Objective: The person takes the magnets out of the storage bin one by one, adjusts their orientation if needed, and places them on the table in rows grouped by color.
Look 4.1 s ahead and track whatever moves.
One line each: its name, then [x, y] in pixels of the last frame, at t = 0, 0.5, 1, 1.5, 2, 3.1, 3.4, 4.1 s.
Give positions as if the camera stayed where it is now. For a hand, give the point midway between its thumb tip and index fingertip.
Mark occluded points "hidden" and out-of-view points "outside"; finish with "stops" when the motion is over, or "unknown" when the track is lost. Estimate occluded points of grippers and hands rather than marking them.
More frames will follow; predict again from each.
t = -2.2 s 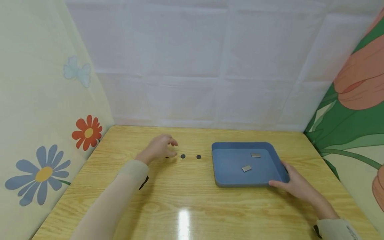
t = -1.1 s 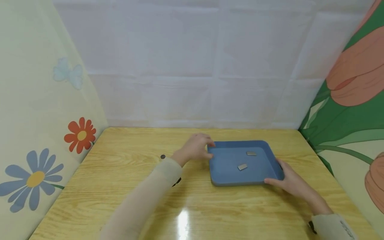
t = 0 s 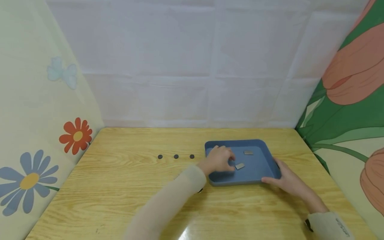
silver rectangular magnet: [240, 166] [240, 166] [240, 166] [240, 166] [233, 159] [206, 148] [198, 149] [191, 165]
left hand: [229, 166] [232, 167] [231, 167] [230, 167] [224, 158] [197, 150] [190, 151] [183, 166]

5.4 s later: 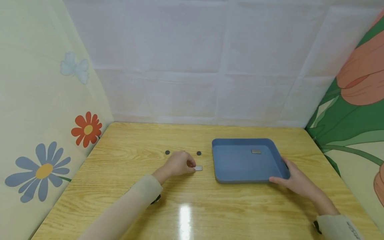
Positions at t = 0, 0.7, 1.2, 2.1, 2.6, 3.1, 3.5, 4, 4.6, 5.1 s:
left hand: [189, 169] [192, 163] [210, 154] [240, 149] [246, 149] [250, 148] [251, 150] [249, 152] [250, 155] [252, 152]

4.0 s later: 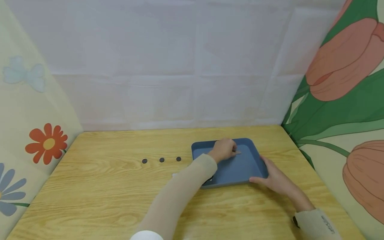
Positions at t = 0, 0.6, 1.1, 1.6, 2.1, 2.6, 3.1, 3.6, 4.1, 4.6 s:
silver rectangular magnet: [237, 153] [239, 156] [241, 153] [241, 149] [236, 146] [227, 145] [211, 144] [190, 147] [162, 156] [149, 167]
left hand: [229, 153] [231, 156] [233, 153] [233, 150] [228, 148] [219, 146] [204, 146] [182, 150] [155, 160] [140, 171]

